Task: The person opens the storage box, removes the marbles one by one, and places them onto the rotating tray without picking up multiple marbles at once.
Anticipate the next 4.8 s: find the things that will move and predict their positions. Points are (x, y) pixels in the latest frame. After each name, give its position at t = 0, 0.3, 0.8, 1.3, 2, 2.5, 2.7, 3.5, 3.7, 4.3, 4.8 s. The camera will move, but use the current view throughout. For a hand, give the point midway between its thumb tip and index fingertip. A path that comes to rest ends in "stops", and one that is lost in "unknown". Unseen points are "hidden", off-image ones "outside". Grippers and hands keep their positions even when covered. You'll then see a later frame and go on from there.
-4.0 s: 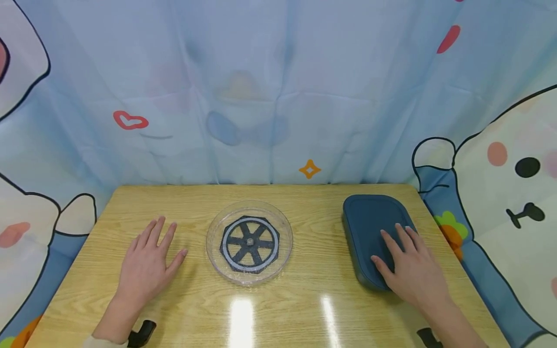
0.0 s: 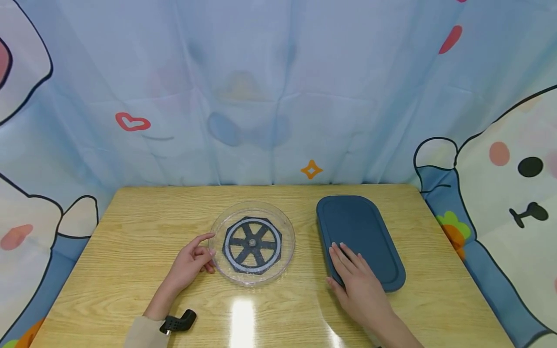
dark blue box lid: (359, 242) (360, 240) (369, 234) (390, 221) (423, 237) (422, 241) (419, 248) (416, 252) stops
right hand: (342, 261) (343, 258) (364, 245) (420, 226) (480, 232) (483, 250) (479, 263) (472, 263) (468, 254) (417, 211) (369, 198)

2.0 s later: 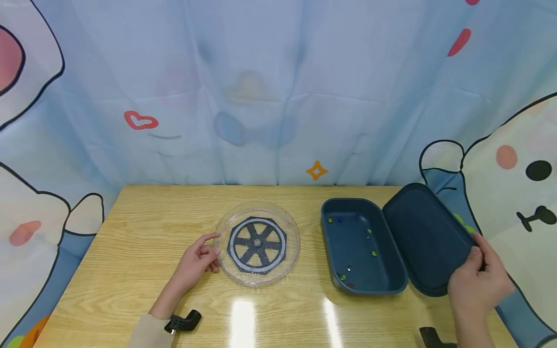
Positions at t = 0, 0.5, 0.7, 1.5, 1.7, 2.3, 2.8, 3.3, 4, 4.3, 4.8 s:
dark blue box lid: (430, 239) (429, 243) (425, 250) (422, 254) stops
right hand: (487, 235) (490, 253) (485, 267) (477, 266) (474, 257) (423, 213) (375, 200) (344, 209) (342, 217) (342, 215) (347, 208)

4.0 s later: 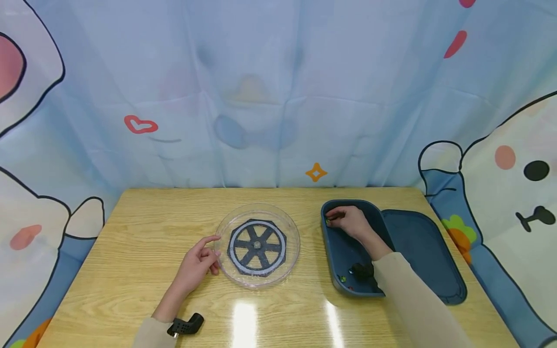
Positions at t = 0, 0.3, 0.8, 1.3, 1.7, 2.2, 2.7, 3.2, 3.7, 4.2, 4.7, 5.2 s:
green glass marble: (328, 221) (329, 221) (335, 214) (326, 205) (301, 206) (260, 213) (244, 226) (252, 231) stops
right hand: (342, 218) (342, 217) (347, 209) (338, 203) (313, 204) (277, 209) (260, 218) (261, 217) (281, 201) (329, 202) (348, 222) (353, 227)

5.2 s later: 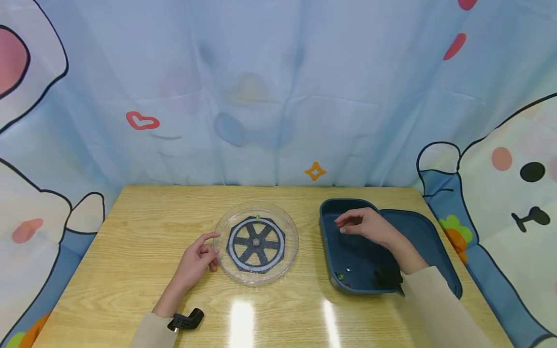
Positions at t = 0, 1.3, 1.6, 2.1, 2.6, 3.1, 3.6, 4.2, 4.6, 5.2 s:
clear glass marble: (348, 270) (348, 270) (347, 267) (346, 264) (337, 245) (315, 235) (284, 230) (262, 238) (260, 249) hidden
right hand: (351, 226) (361, 262) (359, 267) (358, 262) (349, 245) (328, 235) (298, 230) (278, 237) (281, 234) (320, 212)

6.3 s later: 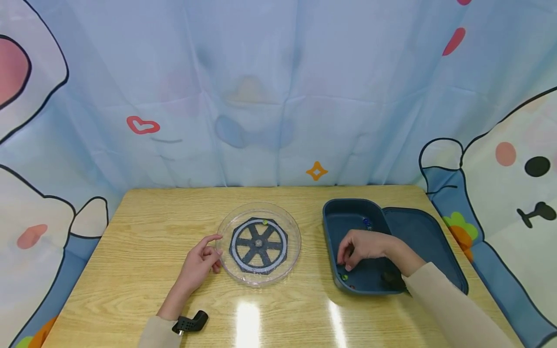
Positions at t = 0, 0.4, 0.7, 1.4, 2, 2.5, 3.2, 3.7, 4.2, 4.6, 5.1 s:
green glass marble: (345, 277) (345, 277) (344, 276) (343, 270) (341, 255) (337, 245) (311, 232) (287, 229) (273, 238) (274, 258) (274, 258)
right hand: (356, 262) (357, 272) (356, 272) (355, 268) (354, 253) (350, 242) (325, 229) (302, 227) (289, 236) (291, 234) (314, 219)

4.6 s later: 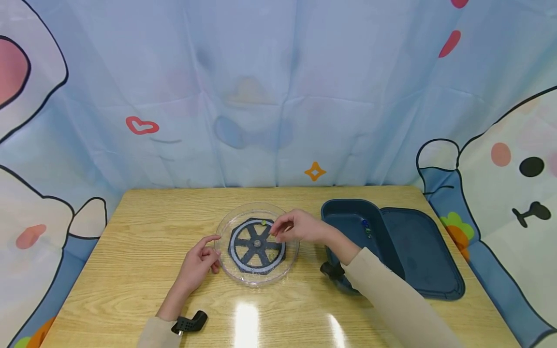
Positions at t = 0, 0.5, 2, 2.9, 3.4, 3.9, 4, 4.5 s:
dark red glass marble: hidden hidden (341, 277) (340, 271) (367, 275) stops
right hand: (290, 234) (312, 219) (353, 274) (352, 268) (358, 269) (368, 254) (366, 243) (369, 219)

